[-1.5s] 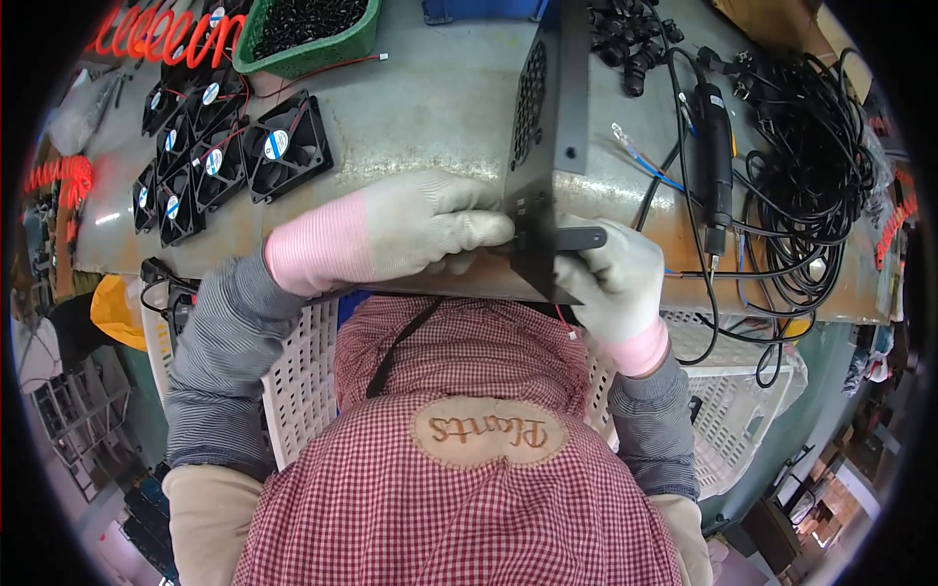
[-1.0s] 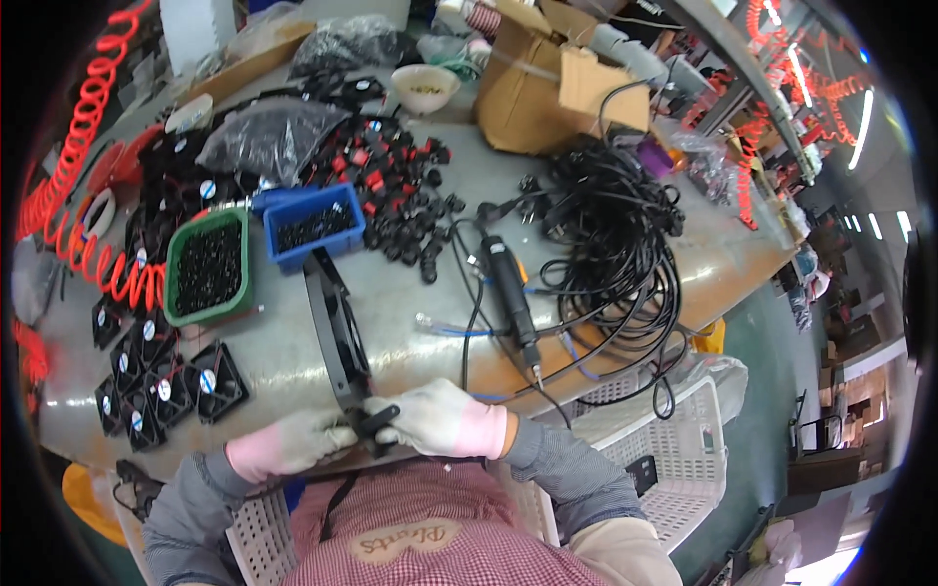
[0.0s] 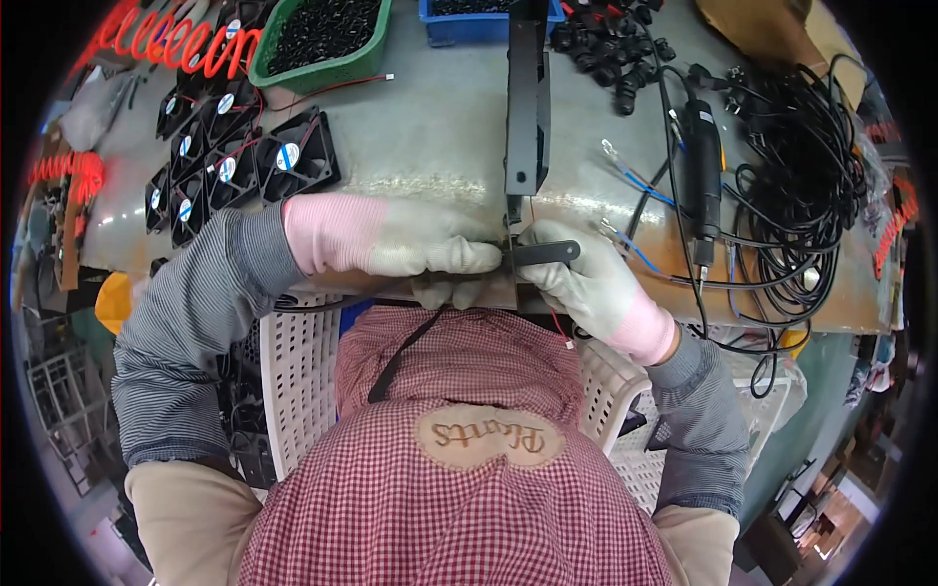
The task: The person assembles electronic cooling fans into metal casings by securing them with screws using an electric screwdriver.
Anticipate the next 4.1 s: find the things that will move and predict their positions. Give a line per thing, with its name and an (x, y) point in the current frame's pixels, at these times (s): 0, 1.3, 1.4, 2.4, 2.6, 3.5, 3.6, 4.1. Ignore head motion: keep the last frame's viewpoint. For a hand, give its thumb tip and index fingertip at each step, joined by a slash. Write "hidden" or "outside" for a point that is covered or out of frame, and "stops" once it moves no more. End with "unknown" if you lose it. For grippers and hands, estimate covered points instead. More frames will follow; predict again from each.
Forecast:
black metal casing with red switch and power cord: (526, 132) (565, 180) (564, 179) (545, 187) (516, 168) (212, 395) (177, 340) (264, 341)
left hand: (503, 257)/(487, 290) (481, 275)/(477, 250) (489, 280)/(480, 256) (486, 306)/(470, 280) (496, 297)/(478, 279) (254, 387)/(162, 320) (178, 372)/(148, 337) (248, 370)/(237, 369)
right hand: (514, 270)/(515, 254) (547, 255)/(513, 251) (542, 255)/(511, 255) (516, 271)/(520, 293) (544, 270)/(535, 249) (484, 299)/(472, 223) (264, 333)/(254, 254) (351, 374)/(351, 337)

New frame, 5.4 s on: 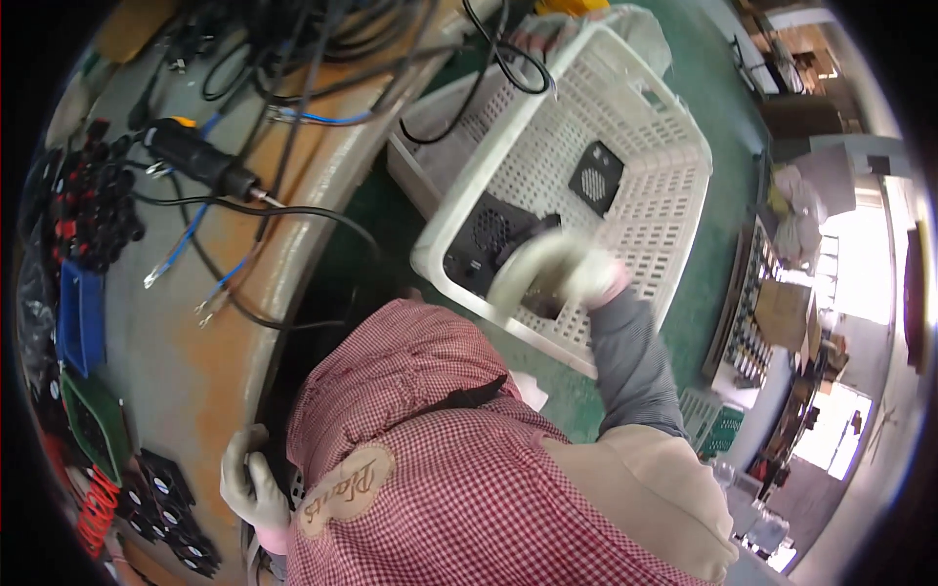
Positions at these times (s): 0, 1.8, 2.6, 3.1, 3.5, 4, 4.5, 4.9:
black metal casing with honeycomb vent: (487, 242) (274, 418) (207, 261) (229, 213) (227, 230) (271, 256) (277, 303) (215, 419)
black square cooling fan: (171, 469) (171, 469) (177, 449) (248, 475) (207, 421) (207, 409) (203, 403) (199, 406)
left hand: (253, 458)/(244, 431) (262, 533)/(172, 434) (204, 484)/(192, 485) (183, 482)/(197, 482) (200, 438)/(146, 423) (243, 449)/(169, 419) (237, 437)/(166, 404) (232, 482)/(195, 456)

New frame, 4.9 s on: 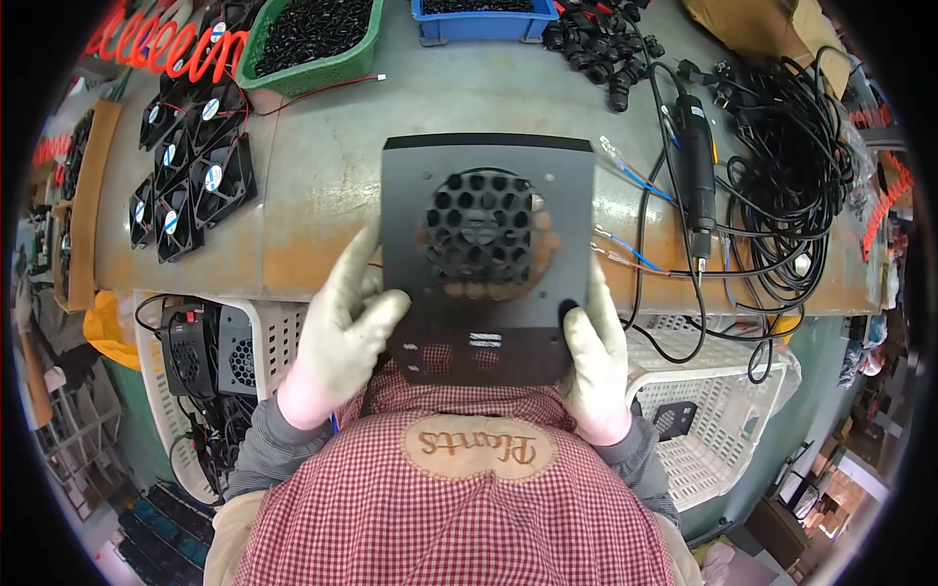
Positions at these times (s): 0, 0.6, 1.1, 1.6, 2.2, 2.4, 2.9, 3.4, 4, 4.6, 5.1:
black and orange electric screwdriver: (696, 168) (696, 168) (696, 168) (696, 168) (719, 179) (844, 312) (797, 470) (751, 492) (749, 516) (749, 462) (748, 456)
handful of black screws: hidden hidden hidden hidden hidden hidden hidden (292, 24) (269, 33) (422, 203) (326, 54)
left hand: (403, 303)/(373, 221) (400, 277)/(375, 213) (398, 287)/(373, 212) (397, 290)/(366, 214) (340, 209)/(335, 162) (289, 74)/(296, 51) (310, 44)/(323, 38) (273, 17)/(289, 1) (282, 11)/outside (385, 143)/(417, 141) (322, 27)/(347, 33)
right hand: (578, 310)/(574, 248) (548, 297)/(567, 239) (554, 295)/(556, 245) (591, 282)/(607, 237) (711, 187)/(732, 161) (814, 303)/(842, 261) (804, 517)/(877, 389) (745, 543)/(855, 430) (727, 547)/(844, 447) (770, 540)/(866, 437) (773, 533)/(866, 430)

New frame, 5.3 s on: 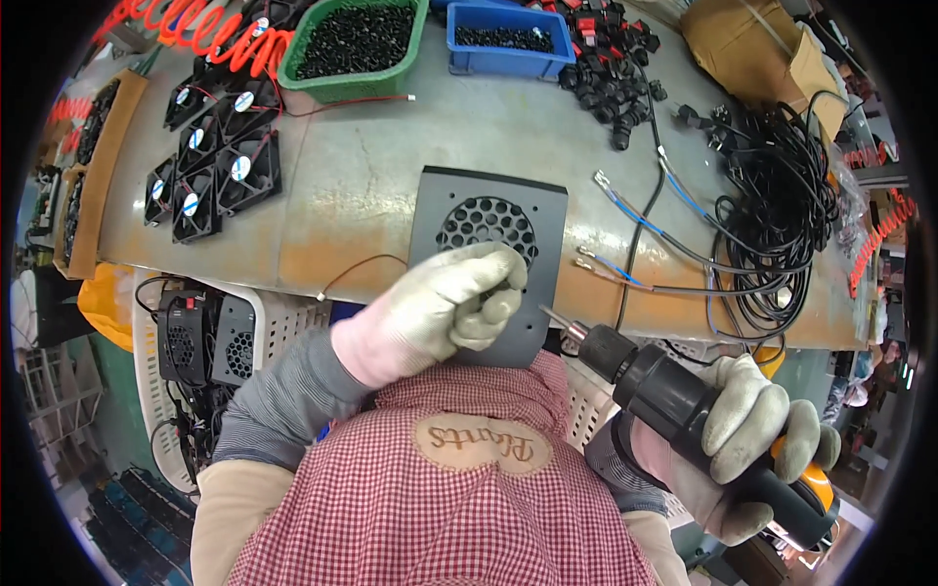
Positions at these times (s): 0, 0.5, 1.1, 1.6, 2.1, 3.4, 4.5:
black and orange electric screwdriver: (703, 425) (699, 432) (706, 424) (675, 241) (636, 171) (632, 428) (549, 165)
handful of black screws: (498, 289) (538, 321) (513, 337) hidden hidden (479, 318) hidden
left hand: (499, 247)/(511, 274) (527, 297)/(545, 310) (533, 308)/(546, 304) (516, 296)/(529, 261) (523, 295)/(533, 262) (477, 272)/(512, 257) (474, 300)/(482, 260)
right hand: (747, 522)/(830, 442) (744, 542)/(818, 475) (752, 540)/(819, 481) (740, 339)/(783, 185) (682, 204)/(655, 58) (689, 563)/(790, 488) (572, 174)/(570, 23)

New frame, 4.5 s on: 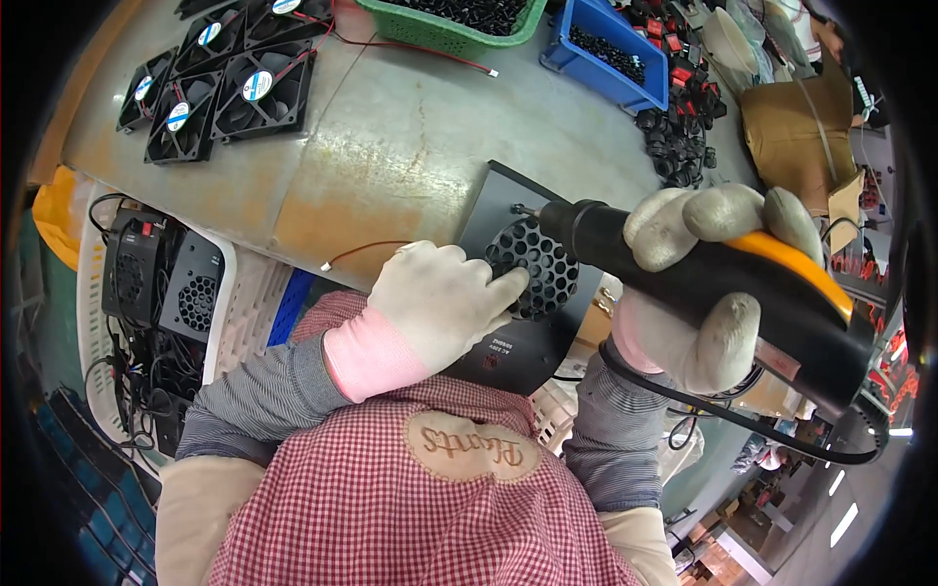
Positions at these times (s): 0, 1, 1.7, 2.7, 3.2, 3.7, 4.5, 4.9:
black metal casing with honeycomb vent: (525, 286) (558, 316) (558, 316) (522, 282) stops
black and orange electric screwdriver: (711, 286) (691, 486) (664, 493) (701, 432) (675, 501) (661, 500) (660, 469) (640, 452)
handful of black screws: hidden (496, 351) (541, 384) (520, 360) (510, 350) (526, 372) hidden hidden
left hand: (496, 316)/(518, 278) (530, 321)/(533, 302) (562, 345)/(566, 367) (506, 338)/(545, 283) (525, 346)/(534, 301) (530, 339)/(535, 364) (528, 378)/(524, 378) (410, 360)/(406, 352)
right hand: (750, 332)/(797, 184) (717, 572)/(780, 521) (686, 580)/(739, 550) (672, 494)/(769, 413) (693, 584)/(767, 539) outside/(751, 550) (729, 558)/(784, 515) (669, 577)/(760, 499)

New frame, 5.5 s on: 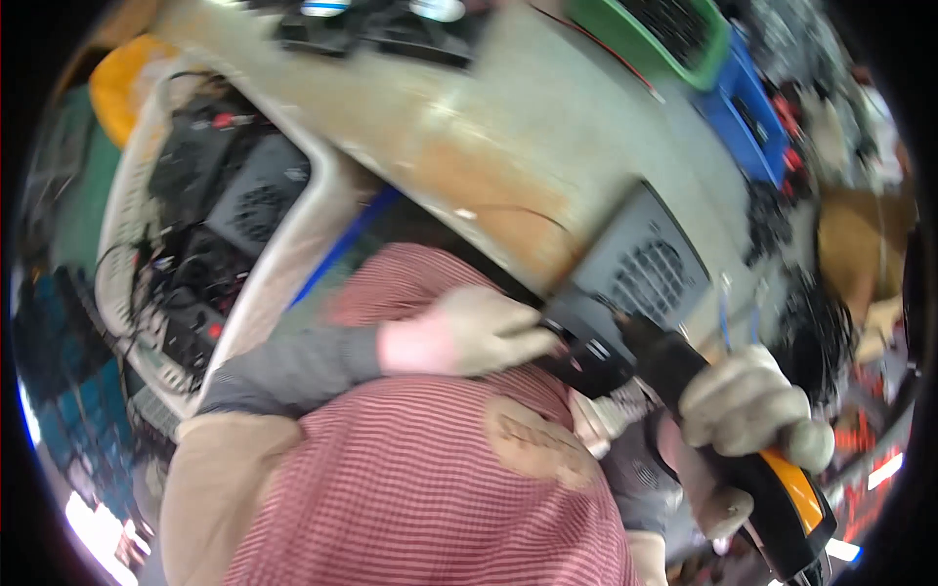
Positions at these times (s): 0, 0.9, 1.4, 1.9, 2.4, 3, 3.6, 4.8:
black metal casing with honeycomb vent: (630, 290) (635, 302) (635, 302) (635, 302) (635, 302) (640, 298) (622, 290) (610, 275)
black and orange electric screwdriver: (725, 428) (713, 489) (729, 513) (730, 491) (700, 528) (696, 530) (708, 503) (773, 421)
small black screw: hidden hidden hidden hidden (662, 411) (661, 422) (679, 396) hidden
left hand: (548, 347)/(524, 341) (533, 286)/(517, 261) (733, 96)/(747, 84) (736, 106)/(735, 93) (680, 395)/(655, 399) (598, 411)/(651, 377) (593, 347)/(625, 345) (567, 333)/(623, 332)
right hand: (696, 515)/(809, 418) (720, 560)/(766, 520) (693, 552)/(750, 518) (710, 546)/(770, 512) outside/(732, 573) outside/(744, 575) (660, 557)/(738, 513) (808, 406)/(807, 387)

